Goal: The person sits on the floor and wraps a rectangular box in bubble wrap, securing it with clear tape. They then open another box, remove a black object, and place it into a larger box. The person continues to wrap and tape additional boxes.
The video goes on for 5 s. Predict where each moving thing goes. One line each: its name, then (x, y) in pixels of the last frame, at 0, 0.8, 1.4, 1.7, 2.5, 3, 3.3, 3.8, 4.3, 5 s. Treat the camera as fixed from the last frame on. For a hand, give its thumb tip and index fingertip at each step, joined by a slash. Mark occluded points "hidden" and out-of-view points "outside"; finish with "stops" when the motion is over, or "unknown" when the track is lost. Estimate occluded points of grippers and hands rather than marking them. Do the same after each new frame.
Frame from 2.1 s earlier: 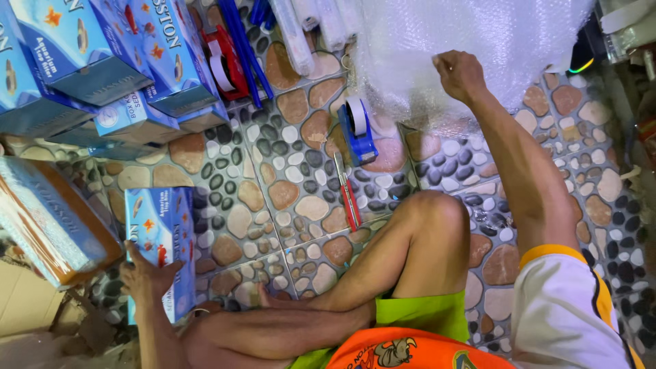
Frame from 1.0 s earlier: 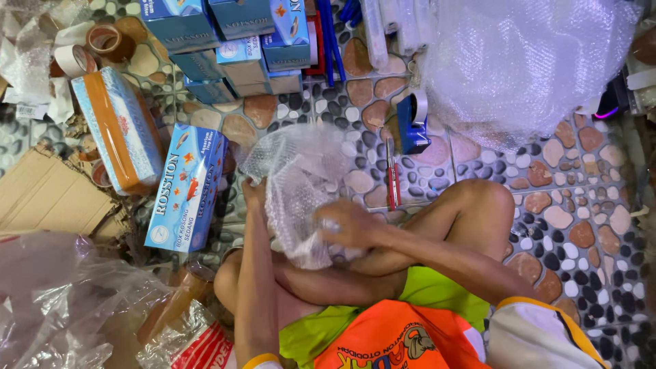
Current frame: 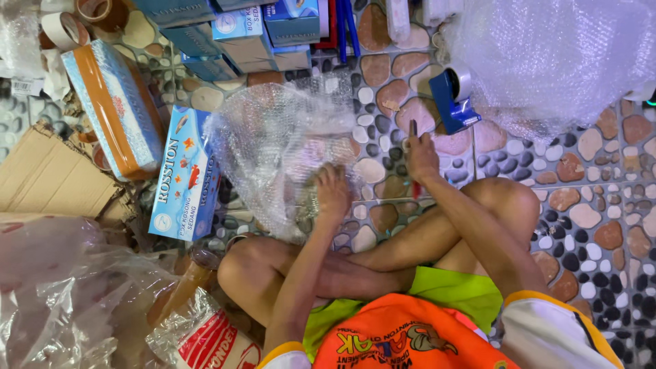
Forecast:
blue Rosston box: (188, 173) (188, 173) (194, 177) (217, 158) (332, 150) (334, 145) (334, 145) (331, 165) (333, 161) (329, 154)
bubble wrap sheet: (285, 154) (332, 148) (335, 151) (341, 155) (343, 152) (335, 129) (329, 123) (318, 134) (325, 134) (332, 156)
red utility knife: (415, 162) (454, 144) stops
left hand: (346, 183)/(341, 166) (299, 149)/(280, 125) (225, 185)/(163, 168) (246, 186)/(197, 141) (344, 180)/(349, 126) (286, 199)/(289, 194) (251, 151)/(248, 148) (345, 185)/(349, 161) (336, 177)/(343, 152) (346, 165)/(342, 151)
right hand: (406, 158)/(409, 146) (385, 174)/(388, 137) (366, 228)/(357, 219) (355, 219)/(354, 218) (346, 222)/(349, 222) (362, 179)/(362, 175) (355, 133)/(359, 124) (346, 141)/(351, 136) (334, 104)/(341, 94) (423, 132)/(418, 138)

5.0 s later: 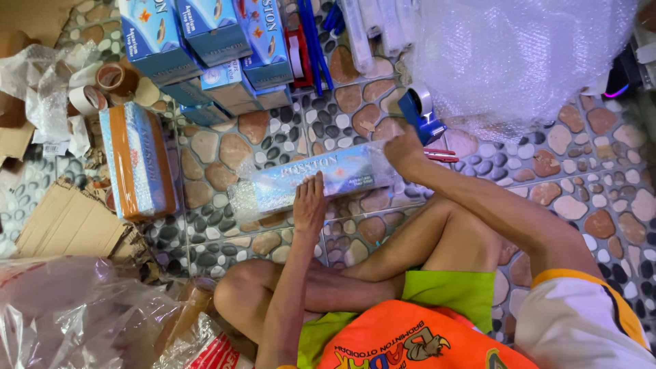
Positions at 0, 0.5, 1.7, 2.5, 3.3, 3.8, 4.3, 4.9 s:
blue Rosston box: (314, 178) (317, 179) (281, 177) (283, 178) (285, 178) (289, 175) (287, 173) (279, 181)
bubble wrap sheet: (314, 179) (320, 179) (281, 175) (277, 177) (278, 179) (281, 176) (281, 174) (273, 181)
blue tape dispenser: (421, 115) (421, 115) (399, 117) (362, 119) stops
red utility knife: (439, 156) (439, 156) (439, 156) (425, 148) (418, 157) stops
left hand: (326, 185)/(319, 173) (295, 203)/(292, 176) (306, 185)/(283, 167) (304, 179)/(282, 170) (299, 196)/(263, 180) (273, 210)/(263, 200) (274, 208)/(265, 201) (292, 143)/(276, 148)
right hand: (395, 148)/(393, 154) (341, 191)/(329, 177) (401, 140)/(416, 129) (398, 149)/(409, 146) (386, 126)/(391, 114) (391, 133)/(392, 134) (267, 181)/(278, 183) (296, 153)/(309, 162)

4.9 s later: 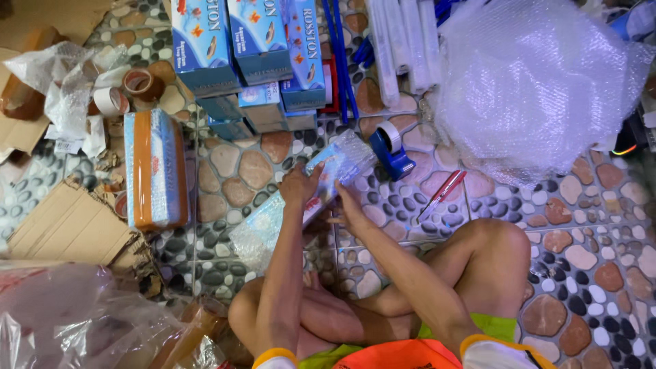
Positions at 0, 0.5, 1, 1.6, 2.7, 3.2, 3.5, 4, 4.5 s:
blue Rosston box: (302, 200) (330, 193) (333, 208) (330, 218) (341, 199) (335, 202) (321, 184) (292, 219) (289, 226)
bubble wrap sheet: (302, 200) (330, 187) (332, 200) (330, 218) (341, 199) (335, 202) (321, 184) (292, 219) (293, 225)
left hand: (325, 165)/(305, 168) (325, 200)/(297, 199) (349, 232)/(338, 207) (351, 225)/(332, 209) (374, 213)/(348, 201) (372, 222)/(341, 227) (347, 184)/(317, 167) (243, 210)/(205, 211) (342, 193)/(326, 190)
right hand: (334, 176)/(339, 185) (343, 203)/(348, 200) (346, 237)/(332, 204) (320, 206)/(316, 194) (402, 173)/(408, 179) (333, 198)/(360, 182) (319, 161)/(335, 145) (331, 237)/(352, 204) (329, 249)/(336, 251)

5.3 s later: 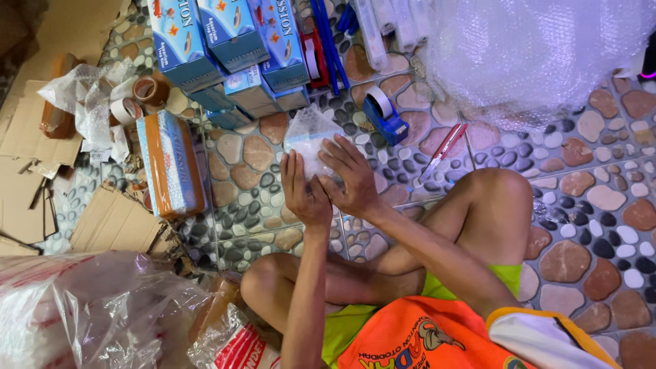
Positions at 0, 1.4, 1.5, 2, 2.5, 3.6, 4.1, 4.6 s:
blue Rosston box: (315, 154) (311, 153) (309, 152) (311, 156) (312, 164) (343, 180) stops
bubble wrap sheet: (315, 149) (311, 153) (309, 152) (311, 156) (312, 164) (343, 180) stops
plastic-wrapped stack of brown tape rolls: (212, 305) (212, 305) (212, 305) (212, 305) (212, 305) (212, 305) (212, 305) (203, 317)
left hand: (311, 171)/(300, 155) (344, 165)/(318, 155) (342, 166)/(316, 156) (344, 168)/(318, 160) (332, 179)/(319, 173) (288, 191)/(281, 200) (265, 204)/(251, 210) (209, 282)/(216, 281)
right hand: (320, 176)/(317, 153) (407, 122)/(407, 113) (402, 128)/(401, 121) (408, 146)/(419, 147) (310, 158)/(340, 144) (398, 111)/(404, 109) (398, 145)/(410, 134) (394, 159)/(394, 156)

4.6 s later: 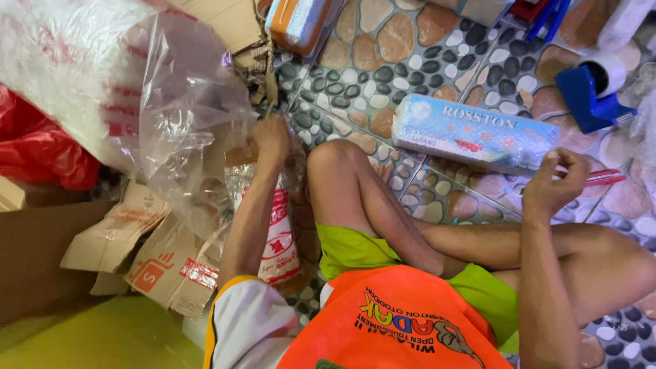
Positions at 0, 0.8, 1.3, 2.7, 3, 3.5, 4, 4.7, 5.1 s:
plastic-wrapped stack of brown tape rolls: (256, 154) (437, 229) (468, 243) (329, 238) (322, 234) (224, 112) (259, 118) (256, 114) (256, 114)
brown tape roll: hidden hidden hidden (377, 239) (414, 268) (516, 195) (484, 203) (469, 212) (462, 207)
torn cardboard scrap: (266, 87) (417, 127) (469, 197) (469, 197) (469, 197) (397, 152) (345, 131) stops
left hand: (275, 129)/(280, 133) (443, 159)/(464, 161) (483, 274)/(479, 202) (378, 263)/(364, 214) (327, 268)/(316, 212) (188, 101)/(154, 113) (227, 132)/(241, 117) (467, 230)/(461, 217) (457, 229)/(446, 207)
right hand: (553, 155)/(556, 152) (460, 226)/(477, 214) (502, 234)/(502, 230) (368, 250)/(377, 252) (432, 287)/(416, 271) (542, 199)/(522, 198) (482, 218)/(481, 196) (479, 220)/(488, 205) (491, 203)/(487, 205)

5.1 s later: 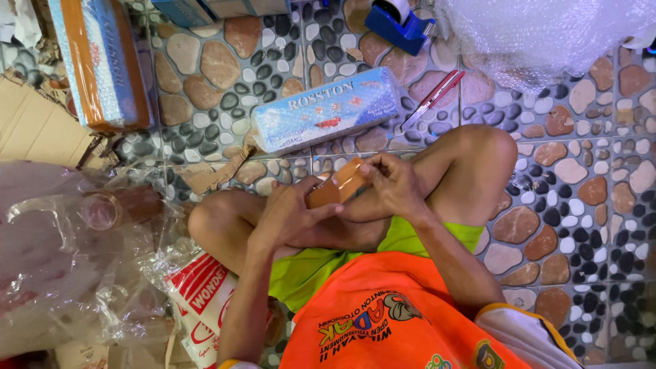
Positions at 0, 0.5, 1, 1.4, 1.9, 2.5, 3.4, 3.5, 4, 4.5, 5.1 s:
blue Rosston box: (326, 110) (326, 110) (329, 103) (324, 97) (335, 83) (371, 86) (352, 83) (352, 90) (348, 92) (337, 100) (323, 98)
bubble wrap sheet: (326, 110) (326, 110) (329, 103) (324, 97) (335, 83) (371, 86) (352, 83) (352, 90) (348, 92) (337, 100) (323, 98)
red utility knife: (432, 99) (432, 99) (432, 99) (432, 99) (432, 99) (432, 99) (432, 99) (438, 110) (436, 116) (322, 141) (320, 169)
brown tape roll: (337, 184) (209, 153) (236, 145) (242, 142) (272, 112) (348, 74) (284, 154) (280, 153) (270, 148) (278, 145) (295, 129)
left hand: (338, 209)/(324, 194) (227, 153)/(215, 144) (253, 130)/(253, 135) (247, 131)/(243, 131) (288, 79)/(277, 51) (370, 72)/(351, 60) (295, 145)/(279, 146) (290, 147)/(271, 146) (295, 132)/(266, 136) (287, 141)/(286, 134) (291, 111)/(285, 114)
right hand: (361, 166)/(360, 169) (456, 75)/(453, 78) (406, 104)/(416, 94) (384, 87)/(386, 88) (372, 98)/(377, 94) (378, 82)/(400, 58) (427, 69)/(423, 70) (438, 65)/(434, 74) (448, 110)/(432, 104) (332, 165)/(315, 140) (414, 112)/(441, 87)

